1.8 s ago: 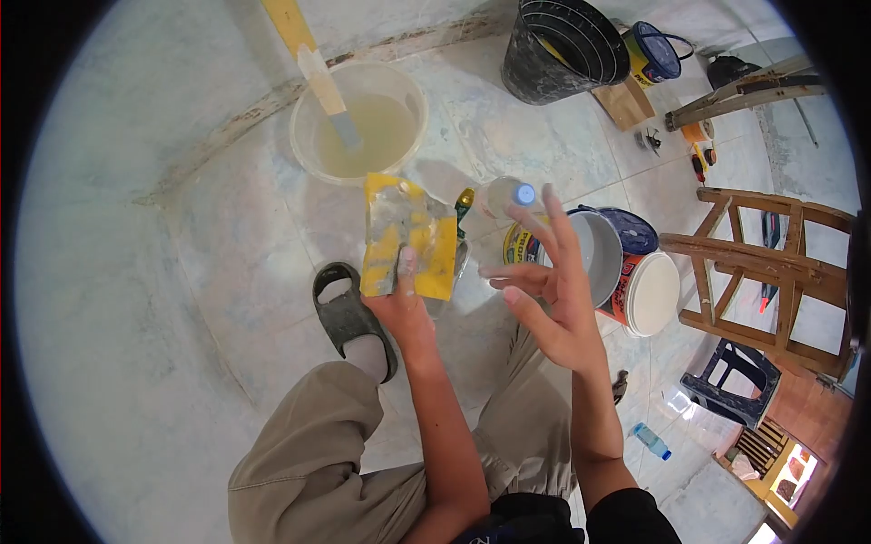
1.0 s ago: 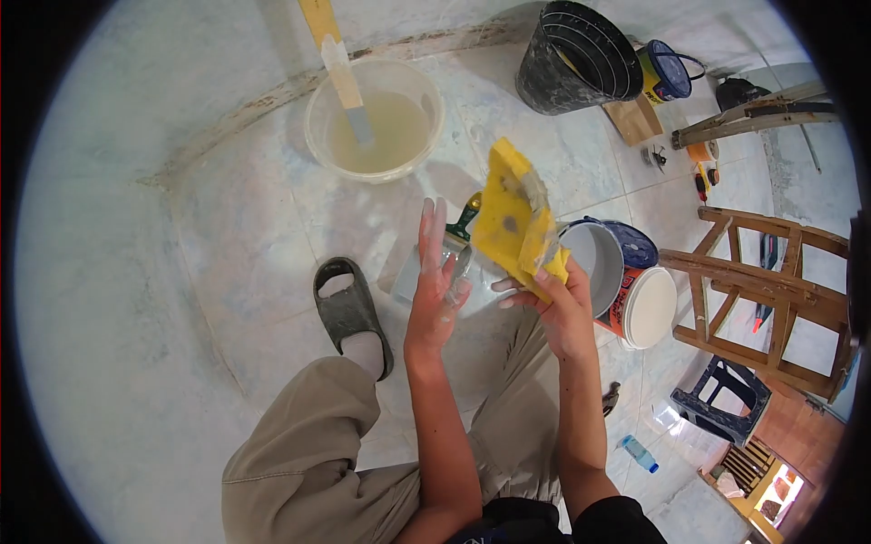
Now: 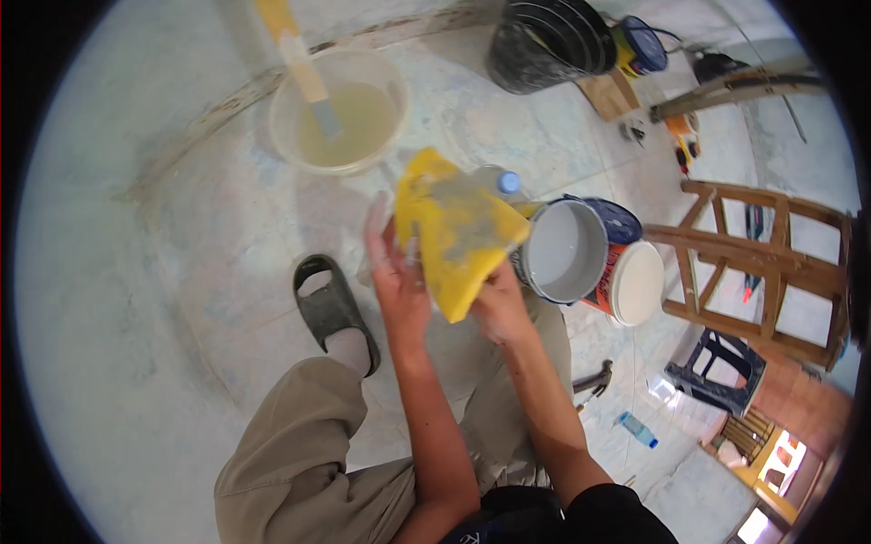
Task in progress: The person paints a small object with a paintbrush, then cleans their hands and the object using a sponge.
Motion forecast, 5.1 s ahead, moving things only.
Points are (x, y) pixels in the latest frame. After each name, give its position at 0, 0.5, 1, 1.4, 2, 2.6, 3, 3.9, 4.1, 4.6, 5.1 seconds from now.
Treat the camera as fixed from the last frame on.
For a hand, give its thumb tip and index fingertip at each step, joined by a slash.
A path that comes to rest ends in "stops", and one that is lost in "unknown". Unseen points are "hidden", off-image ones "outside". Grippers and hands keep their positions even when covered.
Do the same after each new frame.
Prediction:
yellow paint-stained sponge: (456, 228) (465, 246) (611, 136) (490, 146) stops
dark blue paint bucket lid: (615, 219) (615, 219) (615, 219) (615, 219) (615, 219) (613, 223) (654, 207) (643, 292) (602, 286) (565, 253) (569, 249)
left hand: (415, 237)/(379, 198) (446, 244)/(364, 201) (313, 264)/(291, 249) (315, 260)/(301, 246) unknown
right hand: (454, 287)/(445, 240) (452, 266)/(489, 226) (587, 148)/(603, 129) (565, 187)/(585, 157) (638, 415)/(651, 395) (642, 218)/(645, 219) (655, 201)/(659, 197) (651, 347)/(663, 335) (647, 312)/(654, 297) (611, 268)/(628, 249) (529, 279)/(585, 219)

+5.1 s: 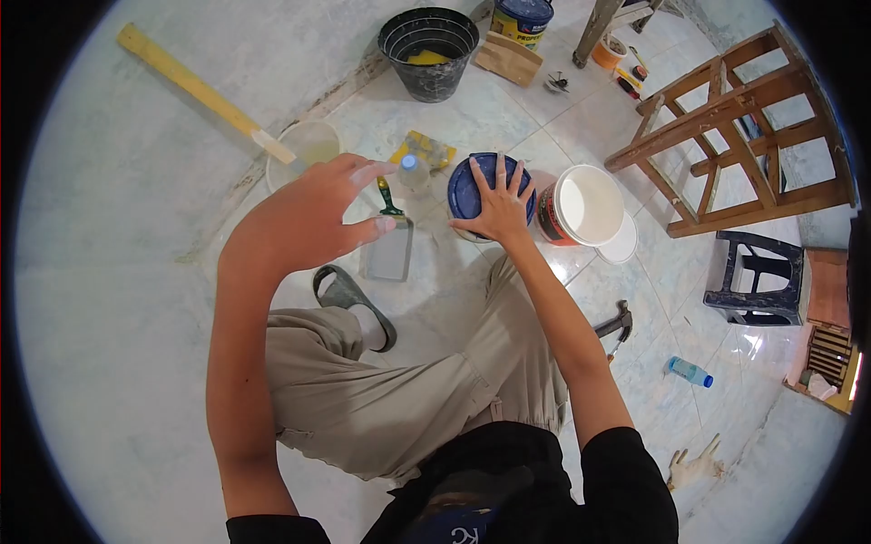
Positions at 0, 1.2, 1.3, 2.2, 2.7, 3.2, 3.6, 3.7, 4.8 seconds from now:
dark blue paint bucket lid: (490, 193) (482, 197) (468, 205) stops
clear plastic bottle with light blue cap: (414, 174) (414, 174) (414, 174) (414, 174) (423, 187) (433, 201) (441, 212) (441, 220) (466, 323)
left hand: (382, 223)/(385, 169) (376, 247)/(381, 185) (376, 247)/(382, 186) (379, 252)/(386, 188) (333, 230)/(326, 177) (301, 269)/(297, 211) (318, 258)/(314, 202) (314, 257)/(305, 202) (307, 241)/(303, 202)
right hand: (451, 223)/(474, 162) (505, 198)/(499, 183) (523, 199)/(512, 187) (417, 274)/(411, 225) (398, 187)/(429, 153) (393, 202)/(417, 171) (400, 243)/(417, 215) (403, 257)/(415, 226) (412, 296)/(413, 285)

